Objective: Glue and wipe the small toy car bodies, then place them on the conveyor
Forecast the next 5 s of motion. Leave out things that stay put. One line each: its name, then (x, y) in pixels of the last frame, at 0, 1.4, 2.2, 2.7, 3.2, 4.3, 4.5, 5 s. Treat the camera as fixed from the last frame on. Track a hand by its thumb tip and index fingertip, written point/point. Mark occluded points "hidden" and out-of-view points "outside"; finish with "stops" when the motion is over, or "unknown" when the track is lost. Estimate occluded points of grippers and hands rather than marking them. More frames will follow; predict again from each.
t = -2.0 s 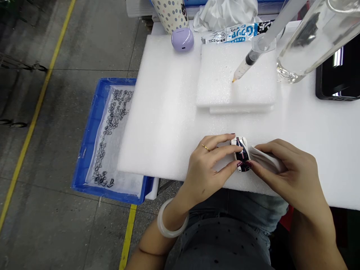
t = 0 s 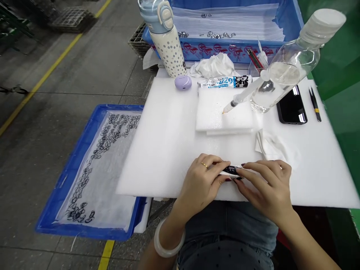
black and white toy car body: hidden outside (240, 182) (243, 174) (241, 174) (243, 176) (241, 181) (237, 167)
glue syringe: (242, 97) (242, 97) (247, 88) (308, 178) (299, 181) (334, 101) (253, 87) (251, 90)
small white wiping cloth: (273, 149) (273, 149) (273, 149) (273, 149) (273, 149) (273, 149) (273, 149) (278, 158)
left hand: (228, 173)/(232, 162) (228, 176)/(230, 159) (238, 194)/(249, 170) (242, 184)/(246, 166) (242, 182)/(244, 168) (240, 186)/(246, 167) (237, 188)/(245, 169) (232, 177)/(241, 164)
right hand: (239, 175)/(239, 171) outside (237, 112)/(233, 120) (326, 178)/(299, 194) unknown

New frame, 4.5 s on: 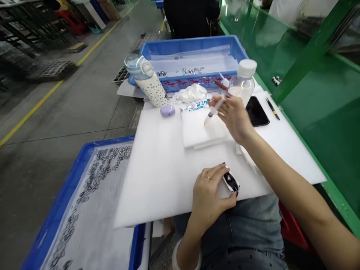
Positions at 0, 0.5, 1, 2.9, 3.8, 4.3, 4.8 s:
black and white toy car body: (230, 181) (224, 170) stops
small white wiping cloth: (245, 156) (253, 155) (258, 157) hidden hidden (300, 147) (308, 142)
clear plastic bottle with white cap: (242, 86) (242, 86) (242, 86) (251, 86) (238, 94) stops
tiny black-rimmed car window piece: hidden hidden hidden hidden hidden (170, 173) (213, 177)
left hand: (228, 189)/(230, 170) (222, 180)/(226, 166) (222, 180)/(225, 166) (122, 162)/(123, 166) (162, 175)/(170, 174) (171, 169)/(170, 173) (214, 177)/(211, 172)
right hand: (236, 81)/(219, 101) (248, 138)/(246, 141) (259, 142)/(262, 150) (257, 64)/(265, 46) (260, 125)/(265, 130) (325, 123)/(315, 133) (312, 136)/(309, 150)

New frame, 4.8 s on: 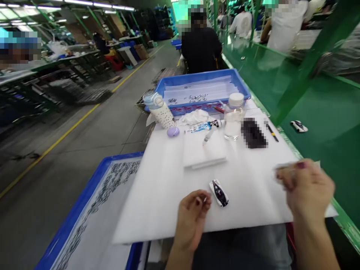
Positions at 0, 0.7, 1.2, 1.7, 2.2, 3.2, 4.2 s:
small white wiping cloth: (292, 170) (223, 195) (238, 183) (233, 194) stops
tiny black-rimmed car window piece: (203, 200) (213, 203) (215, 202) hidden hidden hidden hidden
left hand: (202, 200)/(203, 194) (210, 202)/(212, 200) (214, 204)/(211, 199) (221, 198)/(221, 192) (216, 197)/(215, 187) (223, 202)/(220, 187) (219, 198)/(217, 188)
right hand: (295, 163)/(296, 178) (224, 202)/(219, 199) (241, 186)/(238, 185) (227, 190)/(225, 190) (226, 191)/(224, 192) (233, 195)/(229, 193) (230, 199)/(224, 194)

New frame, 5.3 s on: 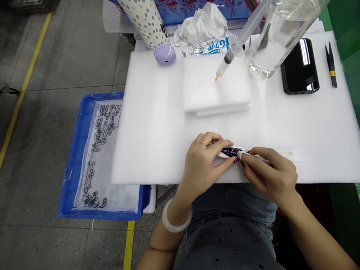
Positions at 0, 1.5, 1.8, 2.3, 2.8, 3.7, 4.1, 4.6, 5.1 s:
black and white toy car body: (232, 152) (231, 154) (234, 155) (233, 154) (237, 152) (233, 156) (344, 132) outside hidden
black and white toy car body: hidden outside outside outside outside outside outside outside (231, 152)
small white wiping cloth: (253, 157) (309, 125) stops
left hand: (232, 155)/(233, 144) (232, 155)/(235, 146) (231, 156)/(235, 145) (230, 155)/(234, 145) (229, 152)/(234, 142) (230, 162)/(232, 142) (220, 157)/(225, 147) (226, 161)/(231, 151) (219, 158)/(227, 136)
right hand: (246, 161)/(243, 157) (249, 156)/(239, 151) (253, 156)/(243, 149) (242, 162)/(237, 155) (245, 161)/(248, 147) (250, 162)/(248, 149) (326, 139)/outside outside (233, 137)/(218, 131)

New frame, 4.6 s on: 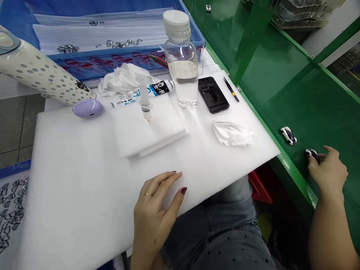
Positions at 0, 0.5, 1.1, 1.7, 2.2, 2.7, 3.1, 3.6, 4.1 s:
black and white toy car body: (313, 157) (304, 155) hidden hidden hidden hidden hidden hidden hidden
black and white toy car body: (288, 135) (180, 167) (198, 166) (203, 161) (204, 162) (203, 163) (203, 163) (203, 164) (198, 172)
glue syringe: (146, 104) (146, 104) (146, 111) (162, 135) (186, 169) (179, 174) (182, 173) (187, 172) (103, 111)
left hand: (180, 187)/(182, 176) (174, 188)/(169, 166) (200, 179)/(192, 158) (194, 175)/(189, 163) (193, 176)/(188, 164) (192, 176)/(189, 164) (193, 175)/(189, 164) (193, 175)/(189, 163) (193, 185)/(190, 165)
right hand: (312, 154)/(323, 144) (175, 165)/(158, 166) (132, 116)/(145, 124) unknown

